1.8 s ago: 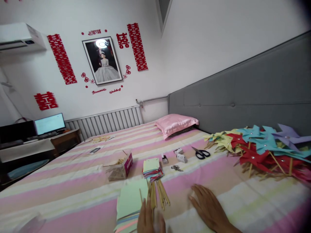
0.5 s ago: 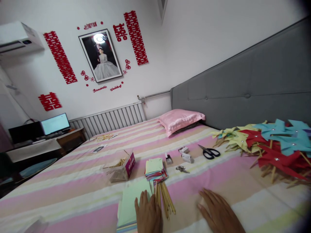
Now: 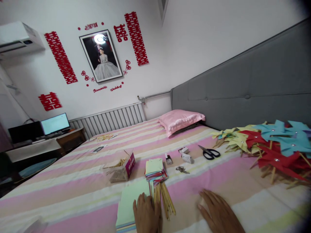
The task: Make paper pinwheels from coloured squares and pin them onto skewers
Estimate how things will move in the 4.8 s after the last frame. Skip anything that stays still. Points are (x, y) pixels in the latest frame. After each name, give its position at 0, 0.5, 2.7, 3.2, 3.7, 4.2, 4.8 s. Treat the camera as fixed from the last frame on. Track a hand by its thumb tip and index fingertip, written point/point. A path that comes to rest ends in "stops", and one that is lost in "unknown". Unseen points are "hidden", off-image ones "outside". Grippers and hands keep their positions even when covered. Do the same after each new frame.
loose bunch of wooden skewers: (164, 199) (164, 195) hidden hidden (153, 192) stops
left hand: (155, 201)/(152, 199) (165, 199)/(158, 195) unknown

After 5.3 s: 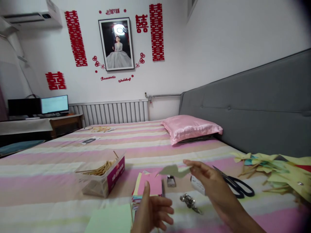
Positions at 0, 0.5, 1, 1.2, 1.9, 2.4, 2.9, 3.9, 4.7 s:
light green slit paper square (pinwheel): (175, 171) (176, 196) (179, 202) (179, 203) (178, 202) (179, 202) (179, 200) (162, 194) (168, 189)
left hand: (149, 178)/(169, 201) (165, 184)/(168, 184) (175, 193)/(177, 192) (175, 194)/(179, 195) (176, 195)/(183, 199) (180, 200)/(185, 201) (183, 201)/(183, 197) (163, 188)/(161, 189) (173, 190)/(171, 187)
right hand: (189, 167)/(184, 164) (190, 192)/(193, 203) (192, 208)/(189, 210) (192, 214)/(191, 218) (185, 201)/(191, 208) (184, 204)/(191, 208) (187, 202)/(188, 201) (192, 190)/(188, 181) (180, 199)/(183, 206)

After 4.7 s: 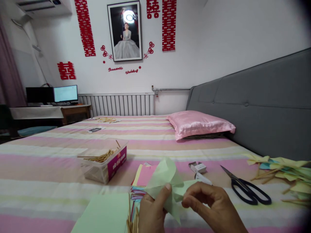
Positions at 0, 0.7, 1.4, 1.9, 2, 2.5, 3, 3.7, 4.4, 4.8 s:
light green slit paper square (pinwheel): (169, 185) (174, 184) (176, 185) (187, 198) (188, 200) (187, 201) (184, 202) (166, 188) (172, 183) (175, 183)
left hand: (174, 186)/(172, 183) (181, 186)/(179, 186) (179, 186)/(179, 187) (178, 187)/(181, 200) (184, 193)/(187, 202) (187, 200)/(188, 203) (184, 199)/(184, 197) (167, 181)/(166, 180) (174, 184)/(174, 186) (180, 185)/(176, 184)
right hand: (181, 197)/(185, 206) (184, 188)/(190, 198) (186, 185)/(189, 168) (193, 188)/(189, 170) (193, 194)/(186, 172) (189, 197)/(185, 170) (193, 181)/(189, 168) (182, 214)/(170, 200) (181, 194)/(186, 203) (182, 191)/(191, 200)

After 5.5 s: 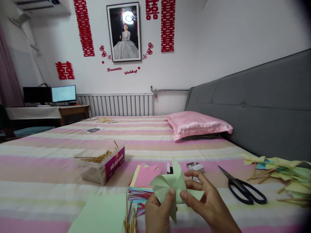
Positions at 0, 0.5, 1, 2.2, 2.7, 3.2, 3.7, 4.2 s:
light green slit paper square (pinwheel): (174, 186) (184, 195) (187, 212) (167, 193) (170, 185) (173, 184) (175, 184) (156, 181)
left hand: (174, 186)/(174, 191) (177, 190)/(178, 188) (186, 223)/(184, 224) (166, 188)/(166, 191) (172, 186)/(171, 191) (177, 188)/(177, 196) (178, 189)/(178, 193) (160, 182)/(157, 185)
right hand: (181, 189)/(185, 176) (187, 192)/(185, 174) (191, 225)/(180, 193) (176, 212)/(171, 210) (175, 196)/(181, 203) (177, 190)/(188, 201) (178, 190)/(188, 202) (188, 177)/(189, 176)

